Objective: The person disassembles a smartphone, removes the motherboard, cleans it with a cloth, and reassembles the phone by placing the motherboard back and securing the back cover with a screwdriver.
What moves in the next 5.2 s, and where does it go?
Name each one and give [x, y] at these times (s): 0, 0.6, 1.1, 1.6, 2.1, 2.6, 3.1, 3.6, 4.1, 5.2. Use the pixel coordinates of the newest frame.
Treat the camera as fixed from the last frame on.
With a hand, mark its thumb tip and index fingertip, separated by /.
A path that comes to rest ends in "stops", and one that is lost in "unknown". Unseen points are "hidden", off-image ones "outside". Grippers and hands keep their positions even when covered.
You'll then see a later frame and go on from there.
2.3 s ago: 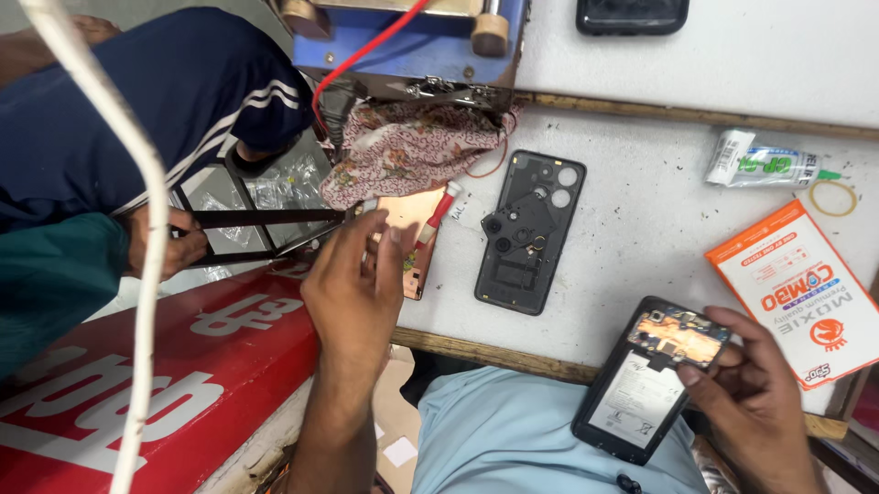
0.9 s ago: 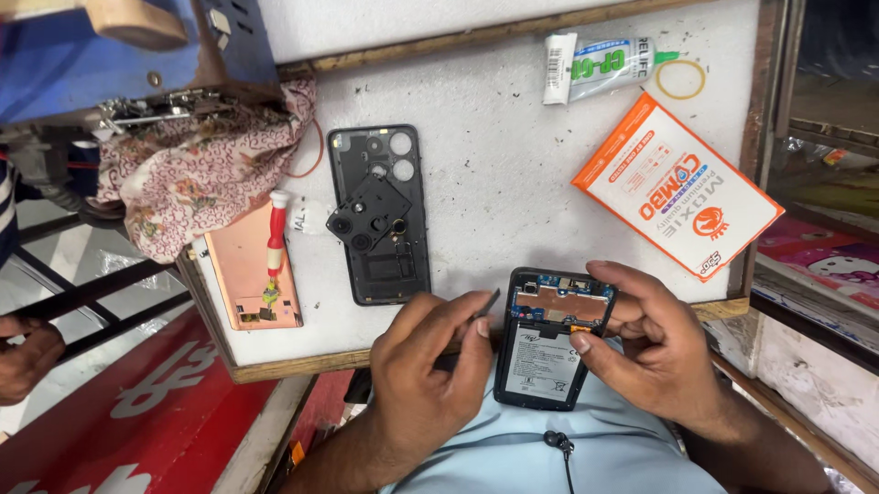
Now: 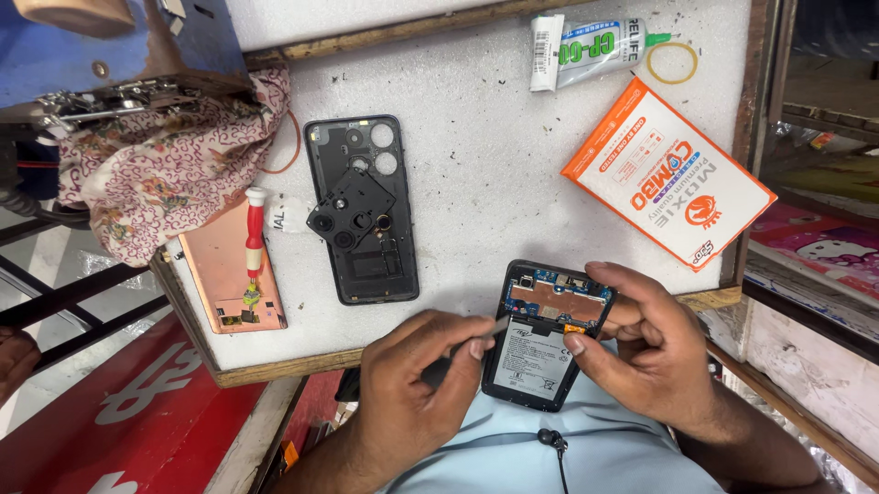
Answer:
opened black smartphone body: [547, 336] [542, 337] [541, 338] [531, 336] [530, 342] [536, 342] [536, 340] [553, 282] [552, 241] [552, 241]
blue phone motherboard: [556, 299] [554, 301] [553, 302] [546, 298] [536, 295] [526, 303] [527, 295] [545, 272] [540, 243] [569, 317]
left hand: [479, 342]/[489, 312] [489, 345]/[480, 313] [473, 324]/[476, 303] [470, 318]/[478, 306] [199, 229]/[212, 218] [458, 314]/[442, 277] [507, 321]/[501, 274] [522, 305]/[539, 294] [508, 263]/[520, 244] [554, 332]/[558, 339]
right hand: [576, 343]/[592, 267] [574, 348]/[590, 272] [576, 353]/[589, 279] [560, 335]/[579, 260] [548, 329]/[556, 262] [544, 339]/[547, 273] [541, 332]/[547, 254] [554, 289]/[562, 185] [563, 246]/[566, 224] [594, 303]/[577, 238]

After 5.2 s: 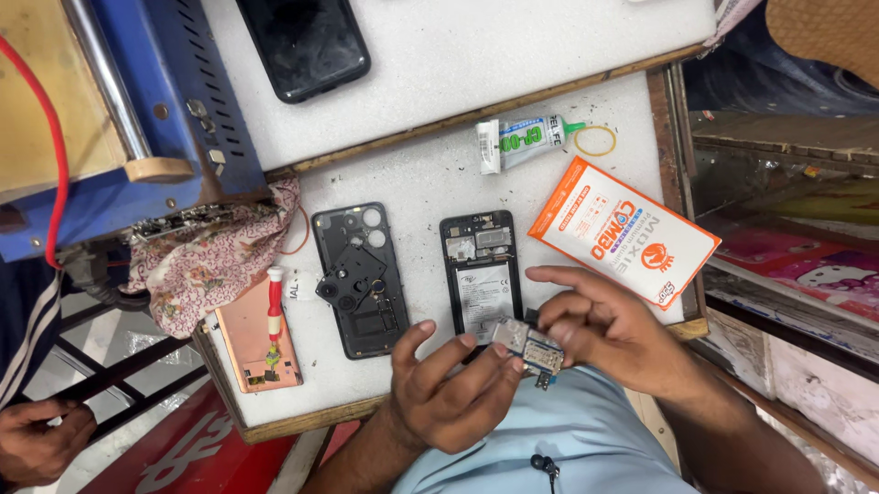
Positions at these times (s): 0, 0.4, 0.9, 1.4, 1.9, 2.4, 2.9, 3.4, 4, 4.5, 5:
opened black smartphone body: [482, 276] [470, 290] [446, 272] stops
blue phone motherboard: [527, 347] [542, 283] [551, 290] [550, 292] [547, 291] [544, 289] [542, 295] [550, 286] [549, 286] [547, 281] [536, 277]
left hand: [510, 361]/[510, 367] [529, 351]/[494, 298] [442, 326]/[408, 280] [311, 132]/[273, 64] [395, 2]/outside outside outside outside [293, 443]/[275, 439] [462, 357]/[426, 378] outside
right hand: [554, 332]/[533, 276] [551, 305]/[551, 256] [562, 305]/[560, 266] [555, 300]/[549, 258] [550, 302]/[542, 261] [547, 298]/[539, 260] [547, 308]/[541, 268] [556, 299]/[549, 258] [554, 302]/[548, 243] [552, 296]/[553, 240] [541, 294]/[541, 243]

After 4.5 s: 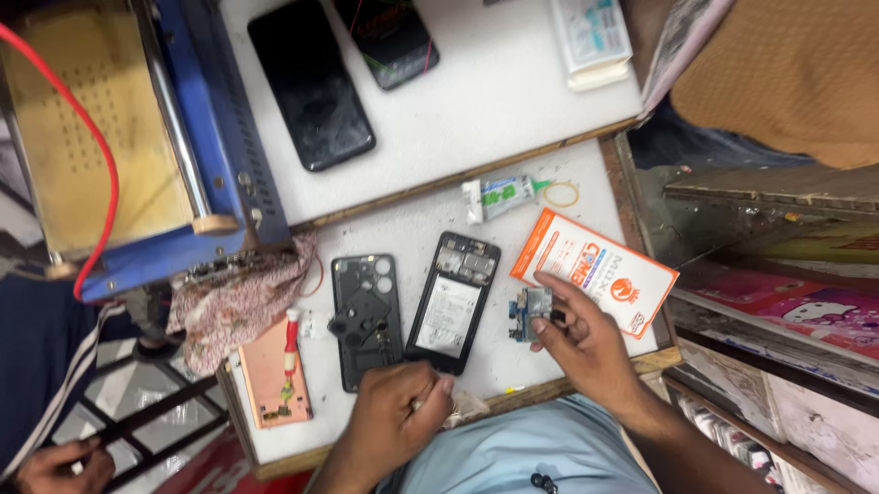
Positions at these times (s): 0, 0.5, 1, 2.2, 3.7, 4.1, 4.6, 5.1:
blue phone motherboard: [532, 314] [522, 311] [526, 316] [539, 312] [516, 313] [519, 323] [520, 373] [519, 366]
small crumpled whitish cleaning cloth: [461, 405] hidden hidden hidden hidden hidden [499, 384] [482, 367]
small translucent plastic bottle: hidden hidden hidden [546, 360] outside outside hidden hidden
flat solid-orange box: outside outside outside [537, 32] stops
left hand: [454, 378]/[422, 397] [503, 59]/[544, 10] [500, 81]/[527, 9] [545, 371]/[522, 308] [463, 38]/outside [425, 316]/[412, 292] [482, 401]/[484, 373] [488, 365]/[478, 341]
right hand: [536, 328]/[535, 279] [527, 326]/[526, 282] [531, 328]/[527, 283] [534, 328]/[537, 289] [522, 328]/[521, 291] [520, 342]/[514, 315] [508, 383]/[493, 351] [505, 375]/[490, 355]

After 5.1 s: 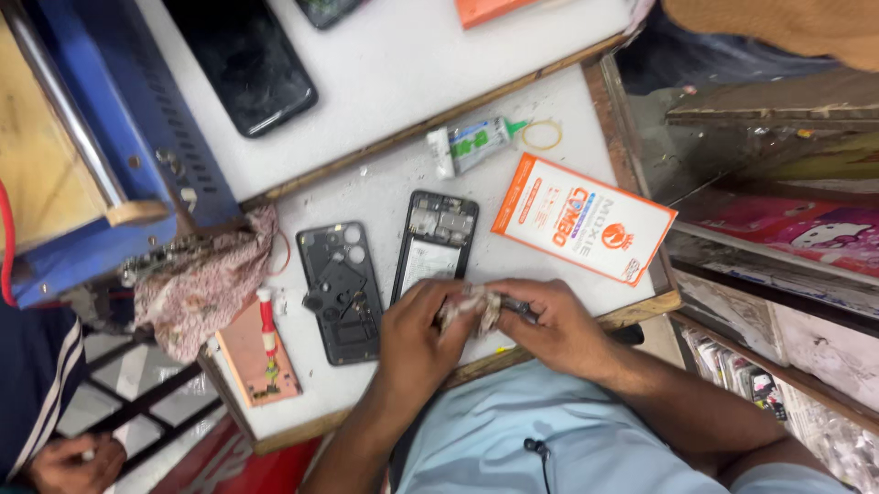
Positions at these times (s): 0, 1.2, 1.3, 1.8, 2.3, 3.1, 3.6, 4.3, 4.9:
blue phone motherboard: [511, 305] [512, 303] [503, 318] [498, 309] [496, 280] [499, 291] [507, 287] [509, 280] [500, 292]
small crumpled whitish cleaning cloth: [470, 307] [477, 307] [456, 320] [463, 315] [424, 315] [471, 300] [482, 296] [487, 303] [434, 352]
left hand: [475, 305]/[463, 282] [466, 314]/[468, 294] [451, 326]/[468, 304] [455, 323]/[460, 298] [433, 308]/[417, 289] [464, 301]/[478, 260] [476, 284]/[473, 280] [471, 297]/[483, 266] [432, 347]/[442, 324]
right hand: [496, 315]/[480, 296] [511, 320]/[492, 321] [513, 325]/[491, 321] [504, 321]/[485, 324] [517, 277]/[508, 276] [501, 287]/[496, 285] [507, 291]/[504, 290] [514, 286]/[507, 284] [516, 287]/[510, 285]

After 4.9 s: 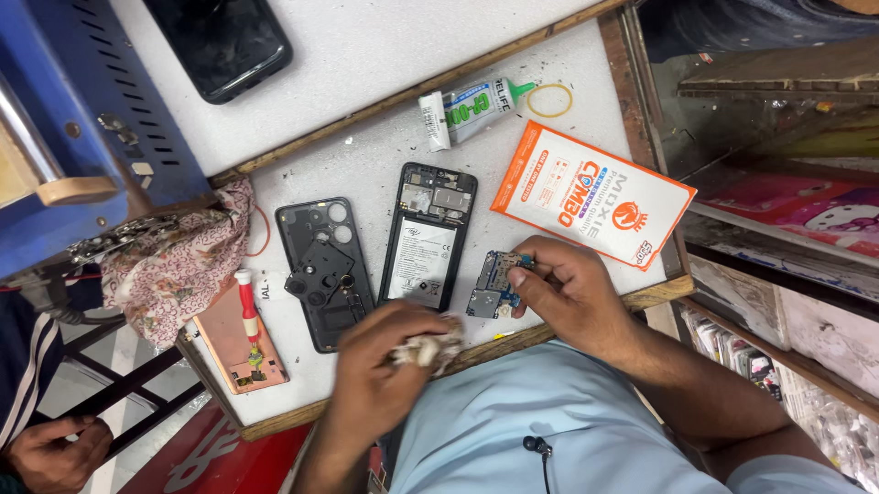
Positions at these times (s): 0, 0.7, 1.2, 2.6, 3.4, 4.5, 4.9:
blue phone motherboard: [499, 283] [529, 278] [516, 269] [496, 277] [498, 317] [481, 476] [398, 286]
small crumpled whitish cleaning cloth: [429, 350] [359, 345] [330, 308] [409, 317] [452, 315] hidden hidden
left hand: [427, 344]/[437, 320] [369, 341]/[363, 314] [340, 310]/[316, 291] [406, 316]/[403, 293] [462, 305]/[464, 284] unknown
right hand: [515, 278]/[509, 276] [535, 263]/[532, 270] [543, 248]/[493, 232] [525, 263]/[474, 249] [507, 307]/[487, 295] [561, 260]/[539, 260] [531, 303]/[501, 278]

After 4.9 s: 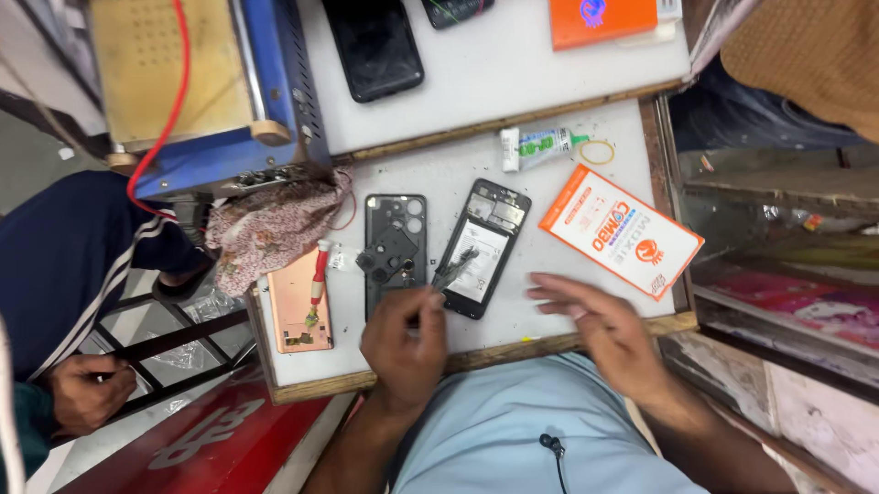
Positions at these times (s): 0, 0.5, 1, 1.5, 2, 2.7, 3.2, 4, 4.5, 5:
blue phone motherboard: [455, 269] [520, 278] [508, 308] [540, 283] [538, 286] [540, 286] [539, 285] [539, 288] [533, 289] [516, 309]
tiny black camera module: [433, 261] [433, 261] [433, 261] [433, 261] [438, 266] [517, 265] [517, 266] hidden hidden hidden
left hand: [437, 295]/[433, 290] [434, 308]/[429, 299] [469, 308]/[468, 282] [395, 278]/[399, 254] [424, 275]/[423, 263] [503, 284]/[507, 266] [505, 289]/[511, 274] [498, 288]/[498, 270] [492, 290]/[490, 263] [478, 311]/[480, 286]
right hand: [576, 309]/[546, 281] [552, 280]/[514, 262] [539, 309]/[510, 273] [559, 284]/[538, 253] [556, 301]/[545, 263] [548, 302]/[538, 259] [547, 307]/[538, 257] [543, 313]/[536, 261] [540, 311]/[530, 259] [521, 329]/[516, 259]

